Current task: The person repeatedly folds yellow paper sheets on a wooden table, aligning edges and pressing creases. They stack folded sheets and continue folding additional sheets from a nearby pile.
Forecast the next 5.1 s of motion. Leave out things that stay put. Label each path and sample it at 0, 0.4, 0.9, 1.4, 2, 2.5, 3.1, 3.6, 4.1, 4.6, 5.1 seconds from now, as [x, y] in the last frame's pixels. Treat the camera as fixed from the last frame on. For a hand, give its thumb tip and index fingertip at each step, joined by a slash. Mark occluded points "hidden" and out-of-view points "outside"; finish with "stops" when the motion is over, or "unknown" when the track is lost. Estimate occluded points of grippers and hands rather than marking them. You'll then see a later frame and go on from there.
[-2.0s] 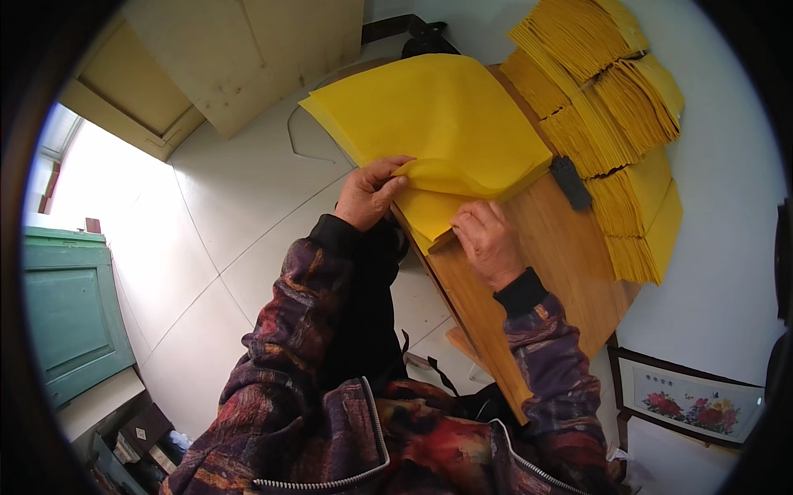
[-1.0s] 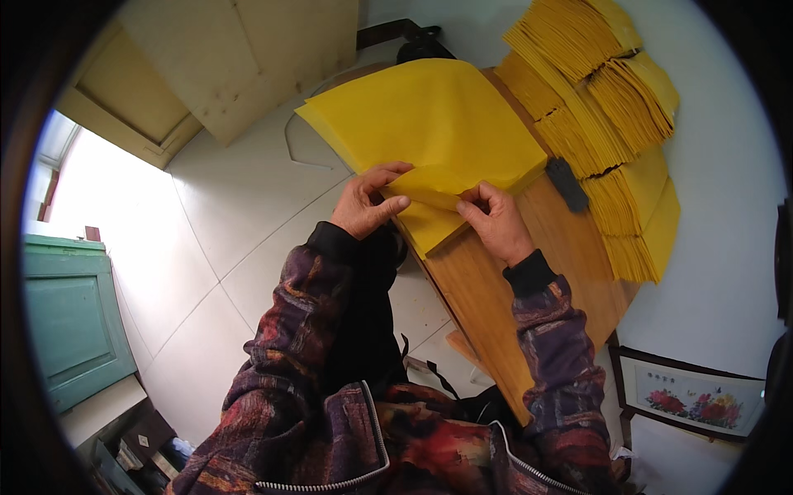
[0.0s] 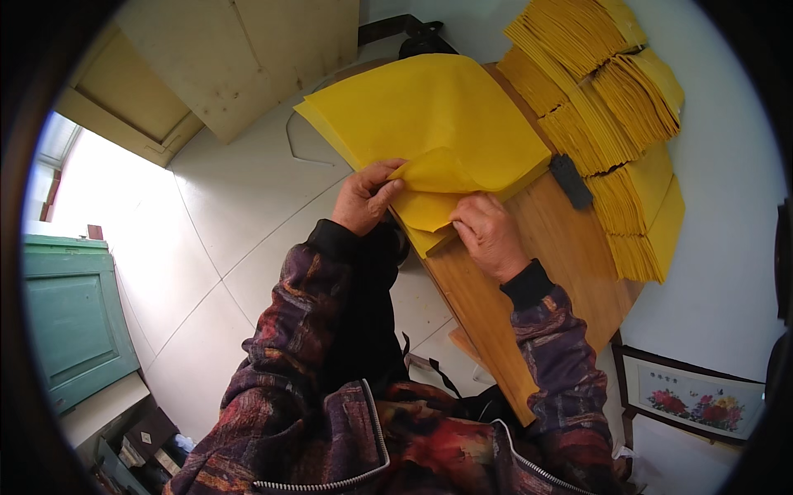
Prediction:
left hand: [401, 184]/[407, 174] [399, 184]/[405, 175] [400, 184]/[406, 174] [400, 181]/[407, 173] [406, 200]/[410, 178] [391, 182]/[398, 167] [398, 182]/[403, 172] [401, 183]/[407, 177] [404, 188]/[404, 181] [400, 191]/[408, 176] [403, 184]/[408, 169]
right hand: [459, 222]/[458, 217] [460, 223]/[461, 218] [459, 222]/[464, 219] [461, 220]/[465, 216] [467, 193]/[473, 191] [566, 199]/[579, 187] [466, 238]/[465, 219] [459, 228]/[459, 223] [461, 221]/[465, 215] [467, 216]/[474, 209] [459, 230]/[457, 224]

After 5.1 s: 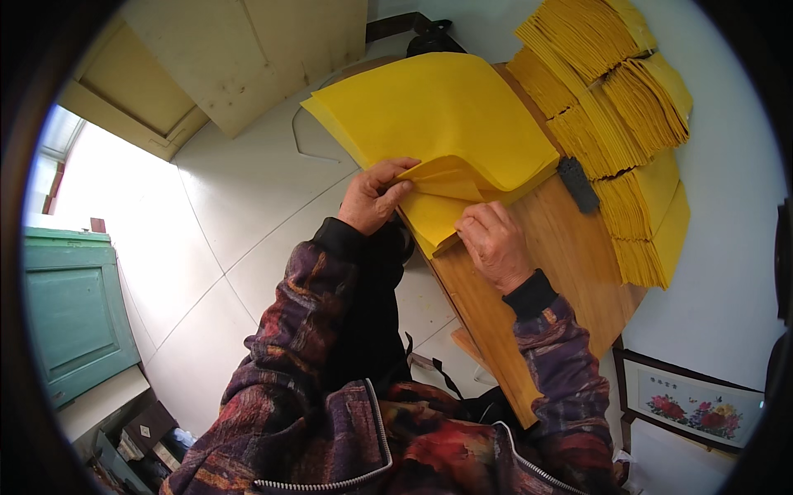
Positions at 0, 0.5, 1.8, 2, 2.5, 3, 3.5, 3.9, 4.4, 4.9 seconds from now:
right hand: [466, 230]/[464, 225] [465, 228]/[470, 223] [557, 200]/[565, 187] [477, 237]/[476, 219] [464, 237]/[458, 222] [465, 227]/[466, 221] [466, 217]/[469, 217] [477, 180]/[480, 179] [465, 230]/[461, 221] [469, 227]/[472, 221]

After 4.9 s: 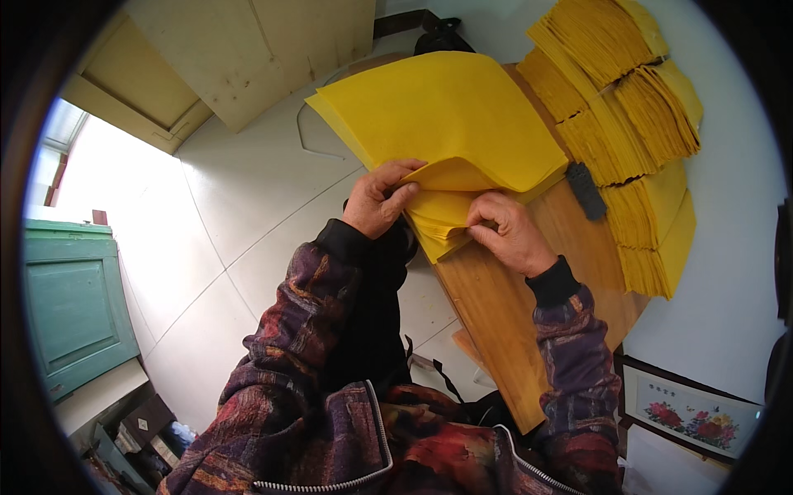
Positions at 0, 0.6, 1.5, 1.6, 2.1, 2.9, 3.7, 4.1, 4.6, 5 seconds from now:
left hand: [414, 188]/[420, 178] [417, 190]/[422, 171] [403, 189]/[409, 176] [405, 189]/[411, 174] [414, 187]/[422, 174] [408, 206]/[420, 187] [415, 185]/[420, 169] [412, 196]/[421, 178] [416, 187]/[420, 173] [416, 188]/[422, 170]
right hand: [474, 231]/[477, 225] [477, 212]/[480, 212] [572, 197]/[577, 192] [574, 197]/[579, 191] [470, 241]/[467, 224] [477, 225]/[481, 217] [476, 227]/[472, 215] [476, 223]/[478, 216] [473, 227]/[481, 200] [476, 226]/[474, 221]

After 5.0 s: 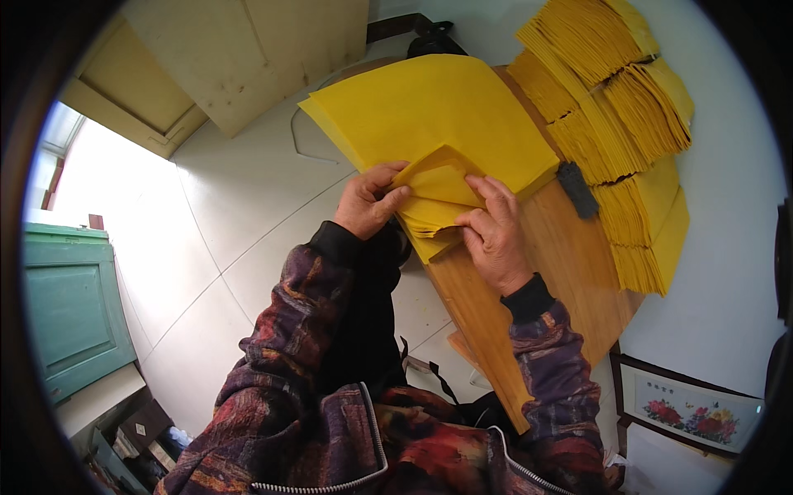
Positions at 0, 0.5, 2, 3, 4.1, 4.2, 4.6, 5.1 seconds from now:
left hand: [409, 190]/[414, 172] [399, 206]/[413, 188] [394, 206]/[412, 183] [408, 189]/[412, 171] stops

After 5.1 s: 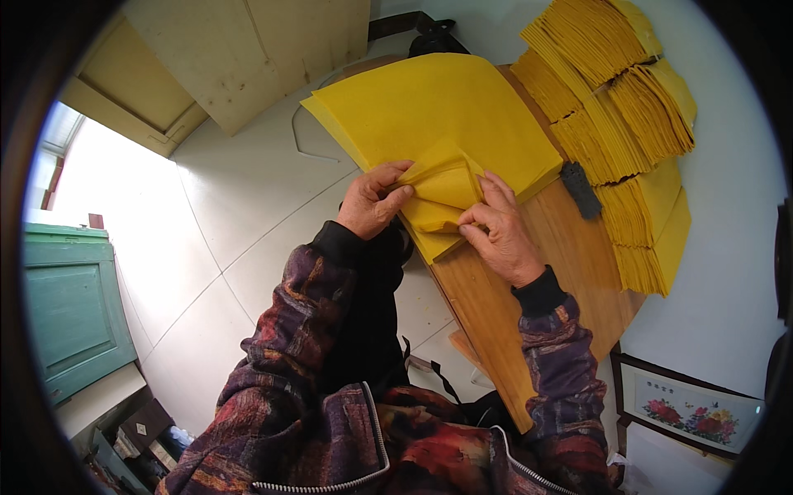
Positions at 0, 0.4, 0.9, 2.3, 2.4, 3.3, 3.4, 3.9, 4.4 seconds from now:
right hand: [465, 228]/[467, 223] [495, 215]/[502, 208] [573, 199]/[577, 202] [470, 227]/[474, 222] [471, 225]/[474, 219] [460, 246]/[456, 225] [461, 245]/[456, 226] [467, 228]/[468, 221] [467, 226]/[471, 215]

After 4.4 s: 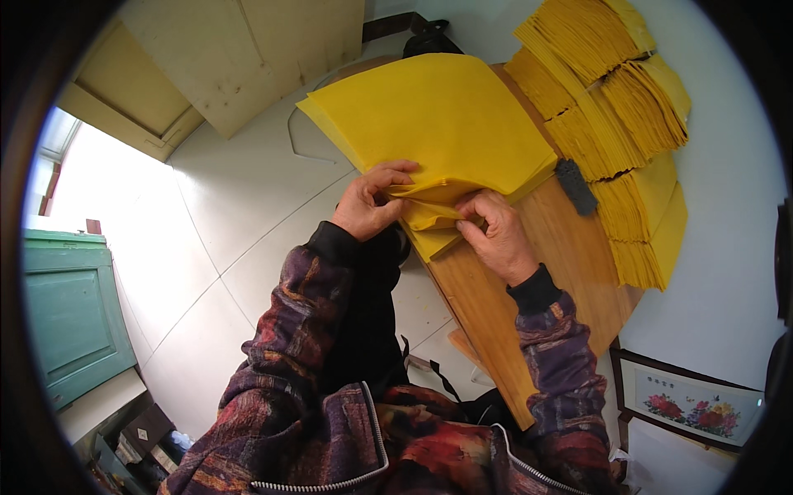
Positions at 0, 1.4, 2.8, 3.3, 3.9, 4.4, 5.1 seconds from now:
left hand: [403, 202]/[414, 184] [399, 207]/[413, 185] [408, 212]/[417, 183] [412, 191]/[412, 182] [408, 185]/[411, 180] [408, 185]/[411, 181] [398, 187]/[402, 176]
right hand: [463, 223]/[467, 213] [463, 223]/[470, 220] [458, 218]/[473, 213] [465, 214]/[476, 194] [461, 242]/[458, 227] [459, 234]/[462, 230] [562, 192]/[567, 187]

